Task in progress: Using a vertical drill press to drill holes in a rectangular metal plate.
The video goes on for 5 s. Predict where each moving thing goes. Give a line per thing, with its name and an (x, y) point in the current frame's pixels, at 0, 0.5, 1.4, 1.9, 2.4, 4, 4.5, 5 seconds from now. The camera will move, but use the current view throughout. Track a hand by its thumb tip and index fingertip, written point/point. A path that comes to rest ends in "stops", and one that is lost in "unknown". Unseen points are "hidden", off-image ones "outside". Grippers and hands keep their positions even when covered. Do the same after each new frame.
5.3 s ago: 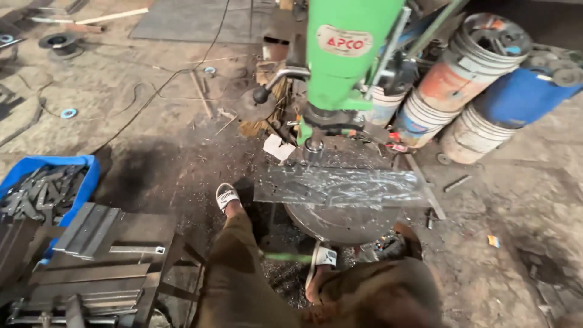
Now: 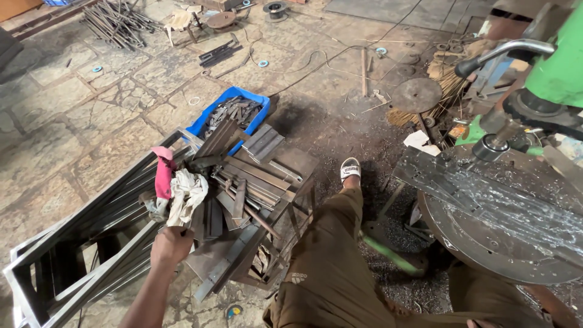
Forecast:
flat rectangular steel strip: (190, 241) (187, 243) (336, 261) (382, 309) (390, 304) (410, 175) (413, 173) (421, 175)
left hand: (190, 229)/(185, 234) (185, 233)/(179, 237) (305, 277)/(307, 274) (356, 319)/(355, 323) outside/(369, 325) (392, 162)/(394, 160) (411, 179)/(409, 164) (421, 179)/(416, 163)

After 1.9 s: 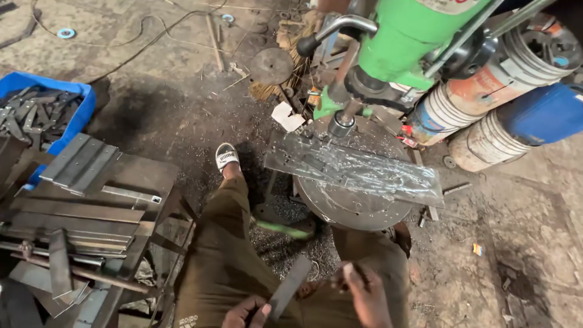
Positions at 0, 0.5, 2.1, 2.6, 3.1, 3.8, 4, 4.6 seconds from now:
flat rectangular steel strip: (289, 287) (295, 281) (297, 155) (299, 153) (306, 154) stops
small dark steel spacer bar: hidden hidden (334, 173) (334, 173) (334, 173) (332, 176) (324, 171) (322, 170)
left hand: (266, 307)/(266, 311) (276, 313)/(280, 306) (278, 146)/(281, 143) (298, 159)/(294, 144) (307, 159)/(301, 144) (304, 161)/(300, 153) (311, 166)/(300, 148) (308, 152)/(299, 145)
right hand: (345, 268)/(337, 266) (305, 289)/(301, 288) unknown

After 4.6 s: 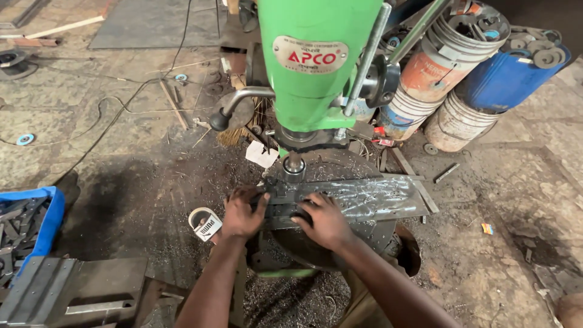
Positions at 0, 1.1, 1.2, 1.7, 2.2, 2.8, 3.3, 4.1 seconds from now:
small dark steel spacer bar: (286, 210) (332, 210) (331, 209) (336, 207) (306, 204) (318, 205) (289, 217) (286, 213)
left hand: (268, 196)/(260, 190) (263, 204)/(262, 200) (263, 204)/(263, 200) (264, 206)/(261, 198) (264, 206)/(262, 198) (265, 204)/(260, 195) (269, 202)/(261, 195) (281, 222)/(267, 195)
right hand: (295, 221)/(299, 203) (339, 222)/(350, 219) (340, 221)/(352, 220) (341, 224)/(356, 219) (315, 213)/(320, 209) (330, 211)/(335, 208) (297, 222)/(299, 214) (299, 223)/(301, 215)

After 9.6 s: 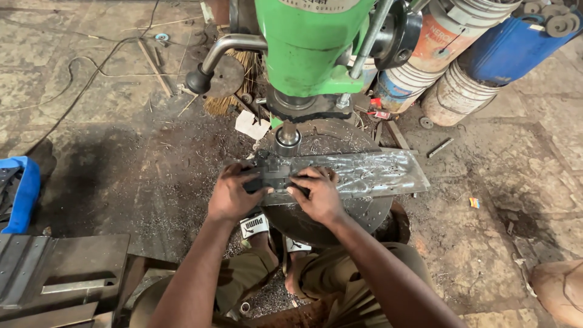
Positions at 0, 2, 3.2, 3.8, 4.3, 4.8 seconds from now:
drill press steel feed lever: (420, 5) (463, 60) (375, 90) (378, 106) hidden hidden
right hand: (289, 191)/(290, 179) (486, 111)/(489, 107) (348, 101)/(347, 100) (353, 133)/(358, 129) unknown

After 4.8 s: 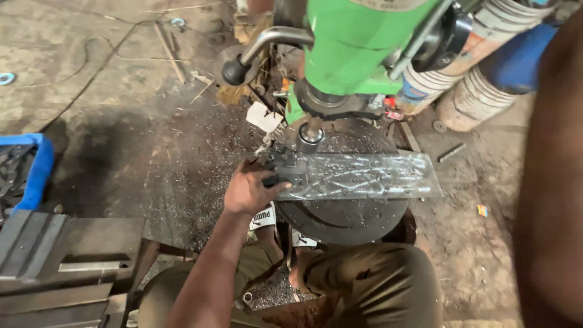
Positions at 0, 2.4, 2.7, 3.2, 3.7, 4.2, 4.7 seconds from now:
drill press steel feed lever: hidden hidden (417, 127) (406, 95) (401, 99) hidden hidden

